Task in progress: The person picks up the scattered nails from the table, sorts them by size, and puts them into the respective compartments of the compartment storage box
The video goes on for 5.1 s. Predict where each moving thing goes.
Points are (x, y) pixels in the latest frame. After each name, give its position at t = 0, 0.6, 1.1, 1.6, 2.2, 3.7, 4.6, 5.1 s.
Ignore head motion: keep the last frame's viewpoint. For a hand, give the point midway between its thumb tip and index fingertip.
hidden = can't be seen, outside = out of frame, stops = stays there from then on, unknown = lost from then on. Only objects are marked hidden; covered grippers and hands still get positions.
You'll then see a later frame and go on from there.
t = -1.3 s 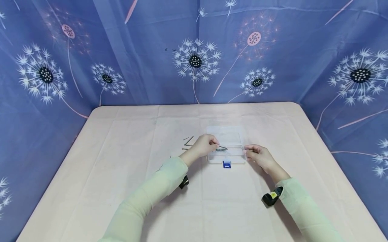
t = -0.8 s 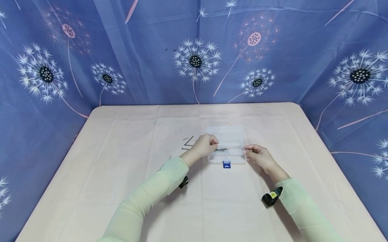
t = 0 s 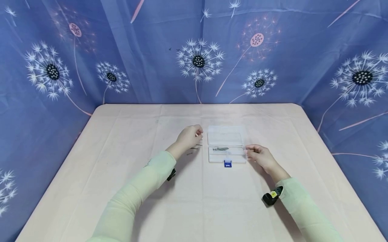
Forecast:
long dark nail: (191, 139) (191, 139) (192, 138) (193, 140) (194, 139) (207, 141) (222, 146) (225, 146)
left hand: (204, 134) (191, 138) (189, 143) (189, 144) (190, 141) (205, 141) (218, 143) (224, 144)

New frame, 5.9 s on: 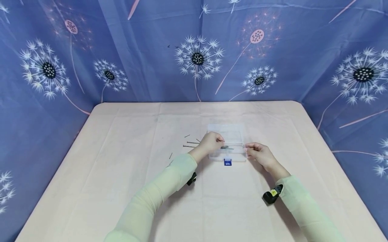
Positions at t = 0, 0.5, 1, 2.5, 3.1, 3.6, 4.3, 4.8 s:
long dark nail: (189, 147) (189, 147) (189, 147) (189, 147) (187, 148) (189, 144) (191, 145) (198, 143)
left hand: (226, 143) (219, 139) (202, 135) (185, 148) (183, 148) (187, 148) (189, 146) (196, 143)

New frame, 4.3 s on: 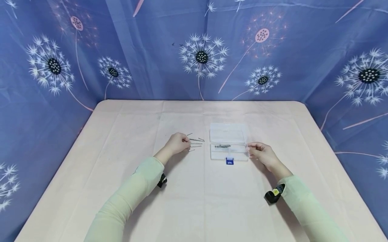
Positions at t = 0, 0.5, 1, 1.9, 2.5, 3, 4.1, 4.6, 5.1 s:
long dark nail: (196, 143) (203, 140) (214, 137) (227, 141) (233, 142) (234, 144) hidden hidden hidden
left hand: (192, 145) (199, 142) (209, 139) (224, 140) (231, 141) (230, 141) (205, 136) (196, 137) (191, 138)

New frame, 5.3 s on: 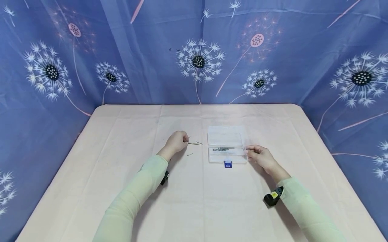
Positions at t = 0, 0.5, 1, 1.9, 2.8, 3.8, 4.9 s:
long dark nail: (195, 143) (196, 144) (196, 142) (203, 139) (224, 140) (228, 148) hidden
left hand: (189, 142) (189, 143) (190, 144) (199, 141) (218, 140) (224, 146) (201, 134)

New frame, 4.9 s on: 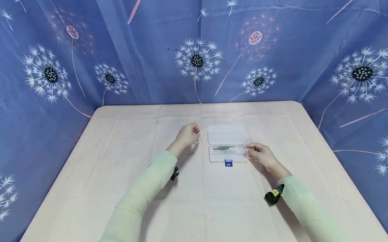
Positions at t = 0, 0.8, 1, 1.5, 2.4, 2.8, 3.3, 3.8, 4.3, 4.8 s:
short thin nail: (188, 137) (188, 137) (188, 137) (188, 137) (198, 136) (207, 140) (213, 145) (217, 155) stops
left hand: (201, 133) (187, 138) (187, 138) (186, 138) (198, 137) (206, 140) (212, 146) (214, 149) (197, 148) (191, 154)

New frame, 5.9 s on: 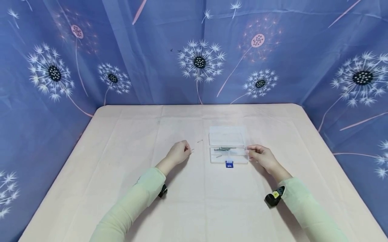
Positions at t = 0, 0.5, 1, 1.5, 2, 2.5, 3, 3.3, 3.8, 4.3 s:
short thin nail: (192, 150) (201, 149) (210, 149) (216, 152) hidden hidden hidden hidden hidden hidden
short thin nail: (200, 141) (200, 141) (200, 141) (200, 141) (200, 141) (200, 141) (202, 141) (202, 140) (203, 141) (213, 147)
left hand: (191, 151) (198, 150) (209, 149) (215, 148) (203, 138) (202, 137) (204, 141) (203, 140) (204, 141) (214, 148)

